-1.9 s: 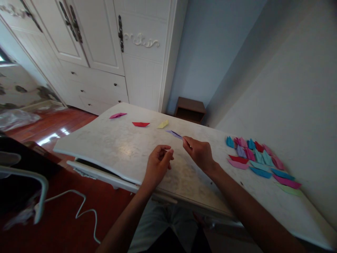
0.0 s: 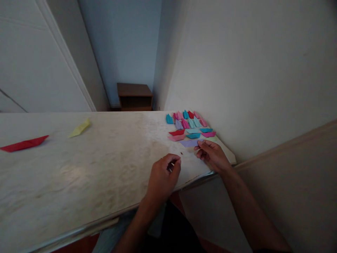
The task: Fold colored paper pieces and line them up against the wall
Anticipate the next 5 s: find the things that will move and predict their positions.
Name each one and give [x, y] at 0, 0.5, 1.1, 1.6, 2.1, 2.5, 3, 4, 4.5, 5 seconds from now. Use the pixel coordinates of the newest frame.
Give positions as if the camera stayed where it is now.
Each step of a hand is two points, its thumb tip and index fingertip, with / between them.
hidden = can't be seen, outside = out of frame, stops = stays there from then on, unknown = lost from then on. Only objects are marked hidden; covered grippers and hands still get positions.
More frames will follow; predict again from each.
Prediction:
red paper boat: [24, 145] [24, 145] [24, 145] [24, 145] [24, 145] [24, 145] [24, 145] [41, 154] [92, 158] [167, 153]
left hand: [178, 161]/[181, 162] [192, 161]/[193, 161] [191, 164]/[193, 163] [191, 165]/[194, 165] [191, 165]/[194, 165] [187, 165]/[191, 165] [92, 165]/[98, 163] [22, 164]/[19, 159] [75, 170]/[74, 165] [161, 153]/[156, 150]
right hand: [198, 141]/[198, 148] [203, 139]/[205, 147] [190, 152]/[189, 143] [192, 153]/[191, 144] [190, 152]/[190, 144] [187, 151]/[184, 150] [111, 175]/[111, 172] [96, 189]/[100, 188] [119, 168]/[121, 160] [174, 151]/[174, 160]

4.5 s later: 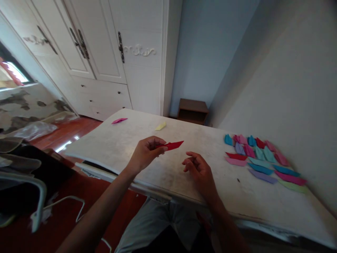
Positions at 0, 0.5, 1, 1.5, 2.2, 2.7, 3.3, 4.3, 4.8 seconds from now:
red paper boat: [173, 145] [231, 168] [239, 173] [238, 169] [243, 170] [243, 167] [239, 167] stops
yellow paper boat: [161, 126] [161, 126] [161, 126] [161, 126] [161, 126] [161, 126] [161, 126] [158, 128] [158, 134]
left hand: [168, 148]/[165, 145] [222, 164]/[216, 160] [230, 169]/[226, 166] [232, 171]/[232, 166] [236, 170]/[232, 169] [235, 168]/[232, 168] [219, 168]/[220, 166] [147, 146]/[150, 147] [149, 147]/[151, 146]
right hand: [187, 160]/[186, 155] [237, 169]/[233, 179] [249, 173]/[243, 184] [250, 169]/[248, 181] [244, 175]/[240, 169] [243, 174]/[241, 168] [246, 175]/[239, 174] [162, 129]/[157, 128] [161, 137]/[156, 134]

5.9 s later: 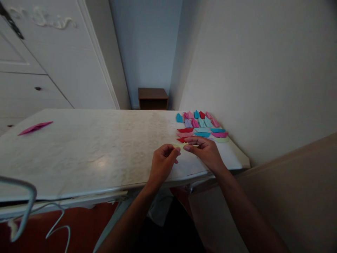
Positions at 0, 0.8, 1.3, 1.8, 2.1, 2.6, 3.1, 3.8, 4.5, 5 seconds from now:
yellow paper boat: [181, 146] [191, 144] [201, 146] [213, 145] [213, 144] [215, 145] stops
magenta paper boat: [36, 128] [36, 128] [36, 128] [36, 128] [36, 128] [36, 128] [36, 128] [39, 130] [80, 139] [161, 149]
left hand: [180, 148]/[179, 153] [193, 144]/[192, 149] [197, 149]/[200, 151] [196, 154]/[200, 155] [197, 154]/[201, 155] [152, 149]/[156, 149] [46, 153]/[54, 152] [20, 137]/[27, 136] [49, 149]/[66, 144] [141, 148]/[152, 146]
right hand: [184, 147]/[185, 141] [198, 149]/[193, 142] [208, 151]/[202, 146] [216, 150]/[211, 147] [215, 150]/[210, 145] [156, 150]/[151, 148] [71, 166]/[71, 170] [53, 174]/[48, 181] [82, 174]/[79, 176] [167, 152]/[164, 160]

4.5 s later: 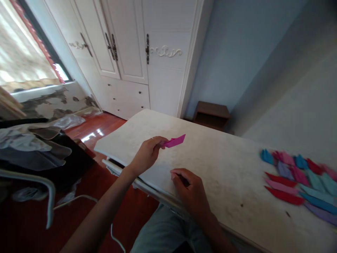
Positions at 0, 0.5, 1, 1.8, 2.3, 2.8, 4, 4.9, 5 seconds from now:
magenta paper boat: [174, 142] [252, 192] [303, 214] [308, 216] [314, 219] [314, 218] [303, 214] stops
left hand: [160, 144]/[168, 144] [231, 179]/[243, 183] [304, 210]/[292, 210] [302, 212]/[293, 201] [302, 217]/[291, 216] [305, 216]/[286, 213] [217, 175]/[212, 179] [214, 176]/[207, 179] [213, 176]/[207, 179]
right hand: [174, 175]/[169, 174] [278, 209]/[263, 213] [332, 247]/[307, 245] [323, 243]/[302, 241] [327, 236]/[310, 238] [327, 237]/[308, 237] [226, 170]/[220, 177] [217, 174]/[212, 182] [217, 174]/[212, 182]

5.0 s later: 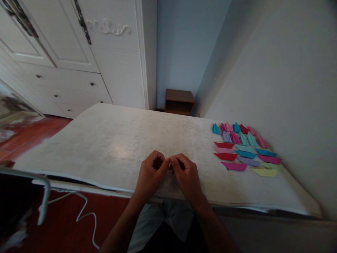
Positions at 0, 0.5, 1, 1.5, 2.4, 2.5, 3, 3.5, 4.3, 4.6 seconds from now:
lavender paper boat: [249, 162] [249, 162] [249, 162] [249, 162] [195, 160] [187, 157] [139, 148] [156, 138] stops
red paper boat: [226, 157] [226, 157] [226, 157] [230, 155] [183, 154] [169, 147] [125, 139] stops
yellow paper boat: [264, 171] [264, 171] [264, 171] [253, 169] [197, 168] [190, 164] [144, 153] [152, 145] stops
magenta paper boat: [234, 167] [234, 167] [234, 167] [239, 163] [157, 146] [148, 144] [102, 135] [117, 142] stops
red paper boat: [224, 145] [224, 145] [224, 145] hidden hidden hidden hidden hidden hidden [108, 144]
pink paper boat: [224, 150] [224, 150] [224, 150] hidden hidden hidden hidden [106, 138] stops
blue paper boat: [245, 154] [245, 154] [245, 154] [245, 154] [190, 148] [177, 149] [131, 147] stops
blue paper boat: [266, 153] [266, 153] [266, 153] hidden hidden hidden [135, 136] [137, 134] stops
mint paper boat: [245, 148] [245, 148] [245, 148] [245, 148] [245, 148] [245, 148] [245, 148] [245, 148] [237, 145] [228, 151]
blue folded paper piece: [216, 129] [216, 129] [216, 129] [216, 129] [216, 129] [216, 129] [216, 129] [216, 129] [216, 129] [205, 128]
lavender folded paper piece: [226, 137] [226, 137] [226, 137] [226, 137] [226, 137] [226, 137] [226, 137] [226, 137] [225, 137] [215, 141]
magenta folded paper piece: [235, 138] [235, 138] [235, 138] [235, 138] [235, 138] [235, 138] [235, 138] [235, 138] [234, 139] [224, 143]
blue folded paper piece: [236, 128] [236, 128] [236, 128] [236, 128] [236, 128] [236, 128] [236, 128] [236, 128] [235, 126] [221, 127]
left hand: [169, 160]/[164, 165] [169, 159]/[165, 165] [189, 160]/[186, 160] [241, 168]/[233, 143] [179, 156]/[185, 150] [166, 151]/[171, 143] [107, 133]/[107, 129] [111, 139]/[100, 129] [137, 152]/[133, 134] [137, 153]/[138, 136]
right hand: [172, 157]/[170, 166] [172, 157]/[170, 165] [218, 167]/[213, 171] [255, 155]/[259, 145] [190, 157]/[189, 145] [181, 152]/[179, 141] [135, 142]/[129, 130] [162, 151]/[158, 135] [229, 129]/[230, 126] [214, 135]/[215, 127]

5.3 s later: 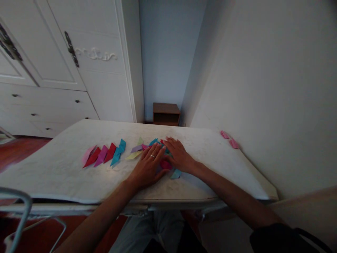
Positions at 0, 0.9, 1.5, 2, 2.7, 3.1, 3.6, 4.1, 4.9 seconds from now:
yellow paper boat: [134, 155] [116, 154] [118, 151] [120, 149] [139, 139] [161, 143] [162, 141] [170, 135] [164, 144]
magenta paper boat: [101, 156] [101, 156] [110, 153] hidden hidden hidden hidden hidden hidden
light green paper boat: [140, 141] [140, 141] [140, 141] [124, 139] hidden hidden hidden hidden hidden
mint paper boat: [176, 174] [178, 171] [178, 171] [160, 175] [157, 169] stops
blue folded paper piece: [153, 143] [145, 146] [145, 146] hidden hidden hidden hidden hidden hidden
lavender folded paper piece: hidden [147, 166] [121, 162] stops
magenta folded paper piece: [165, 164] [165, 165] [165, 165] [146, 164] [142, 168] stops
red folded paper piece: [163, 142] [144, 138] stops
mint folded paper piece: [218, 142] [218, 142] [218, 142] [151, 155] [146, 158] stops
pink folded paper piece: [233, 143] [202, 147] [175, 151] hidden hidden hidden hidden hidden hidden
left hand: [167, 169]/[165, 148] [146, 159]/[144, 148] [123, 154]/[111, 146] [120, 151]/[121, 144] [139, 143]/[133, 130] [150, 150]/[144, 133] [150, 142]/[145, 134] [120, 138]/[116, 133] [107, 144]/[105, 139]
right hand: [163, 155]/[163, 141] [216, 136]/[217, 134] [176, 156]/[174, 146] [141, 162]/[144, 149] [144, 148]/[144, 137] [153, 143]/[154, 135] [153, 141]/[154, 139] [164, 136]/[165, 131] [157, 146]/[159, 136]

